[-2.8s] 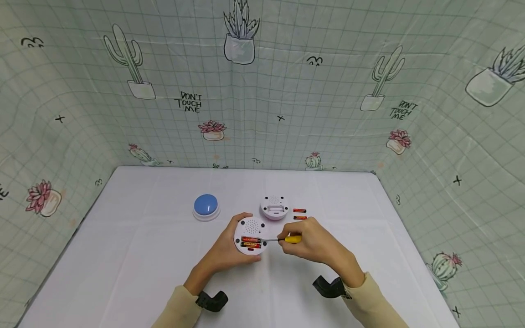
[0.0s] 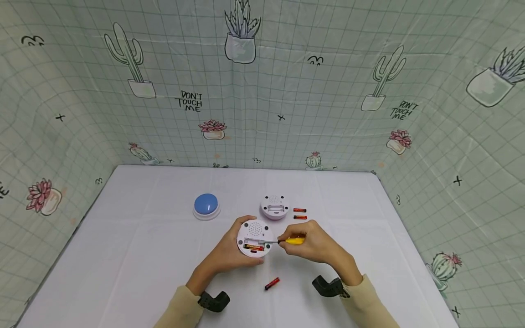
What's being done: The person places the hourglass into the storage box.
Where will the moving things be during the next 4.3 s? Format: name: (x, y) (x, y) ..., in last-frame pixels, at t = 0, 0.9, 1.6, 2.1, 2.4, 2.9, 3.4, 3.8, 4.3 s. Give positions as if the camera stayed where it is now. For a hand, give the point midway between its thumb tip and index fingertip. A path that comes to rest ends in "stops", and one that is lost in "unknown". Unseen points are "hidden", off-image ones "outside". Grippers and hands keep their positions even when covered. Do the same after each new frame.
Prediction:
white round buzzer button: (255, 239) (249, 235) (252, 236) (251, 235) (251, 235) (252, 237) (248, 234) (246, 233) (252, 237)

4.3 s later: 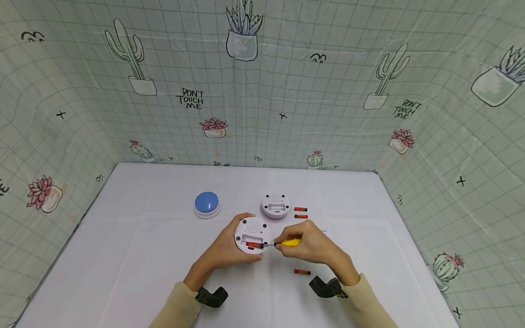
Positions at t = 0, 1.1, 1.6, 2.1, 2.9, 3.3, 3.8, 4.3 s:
yellow-handled screwdriver: (281, 243) (330, 226) (347, 232) (351, 236) stops
right hand: (280, 246) (329, 227) (343, 228) (349, 231) (346, 218) (316, 221) (278, 240) (268, 251)

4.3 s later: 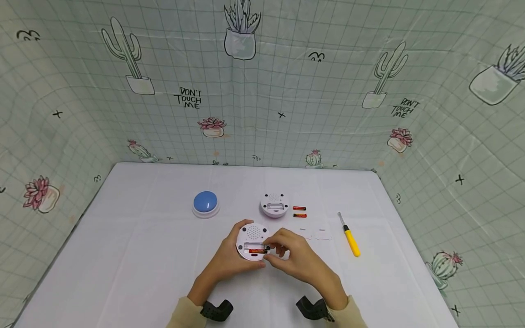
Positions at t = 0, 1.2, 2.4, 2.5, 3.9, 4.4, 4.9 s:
red and black battery: (258, 251) (273, 243) (316, 209) stops
right hand: (267, 251) (281, 242) (321, 210) (321, 210) (307, 254) (307, 268) (307, 266)

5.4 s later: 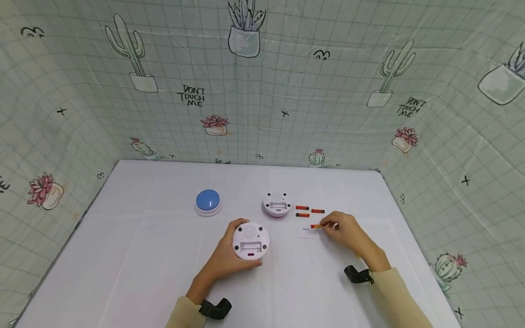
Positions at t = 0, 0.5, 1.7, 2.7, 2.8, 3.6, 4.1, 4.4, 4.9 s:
white round buzzer button: (250, 241) (250, 239) (245, 223) (238, 205) stops
red and black battery: (317, 226) (320, 215) hidden (317, 217) stops
left hand: (256, 238) (256, 238) (250, 222) (240, 205) (239, 201) (242, 203) (239, 203) (228, 199) (205, 202)
right hand: (323, 226) (323, 215) (293, 207) (248, 204) (248, 200) (249, 203) (251, 202) (242, 195) (217, 194)

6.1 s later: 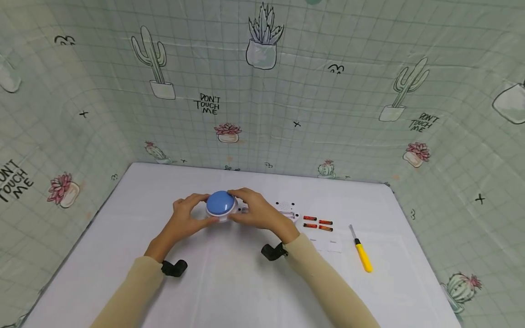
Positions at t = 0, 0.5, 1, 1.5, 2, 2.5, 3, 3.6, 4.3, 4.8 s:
blue buzzer button with white base: (221, 205) (253, 226) (274, 243) (283, 244) (281, 246) (279, 252) (280, 243) (278, 240) (279, 244) (278, 240)
white battery cover: hidden hidden hidden (282, 235) (278, 236) hidden hidden hidden (276, 253) (271, 249)
left hand: (219, 207) (247, 228) (263, 243) (271, 248) (274, 246) (272, 250) (268, 238) (270, 235) (268, 233) (272, 238)
right hand: (231, 204) (260, 228) (280, 242) (289, 240) (287, 243) (283, 237) (285, 236) (284, 236) (281, 233) (280, 232)

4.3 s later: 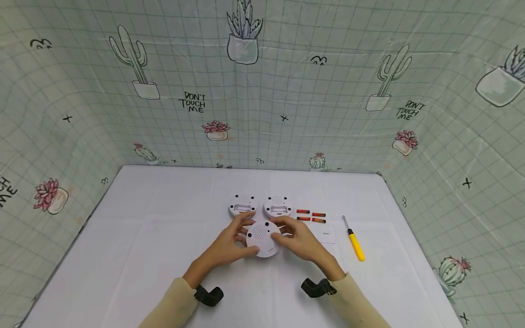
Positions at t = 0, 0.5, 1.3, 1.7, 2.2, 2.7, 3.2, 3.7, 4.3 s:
white battery cover: (268, 248) (263, 244) hidden hidden hidden hidden (261, 241) (261, 241) (262, 236)
right hand: (272, 228) (272, 227) (265, 238) (264, 240) (263, 241) (266, 244) (266, 241) (266, 245) (269, 233)

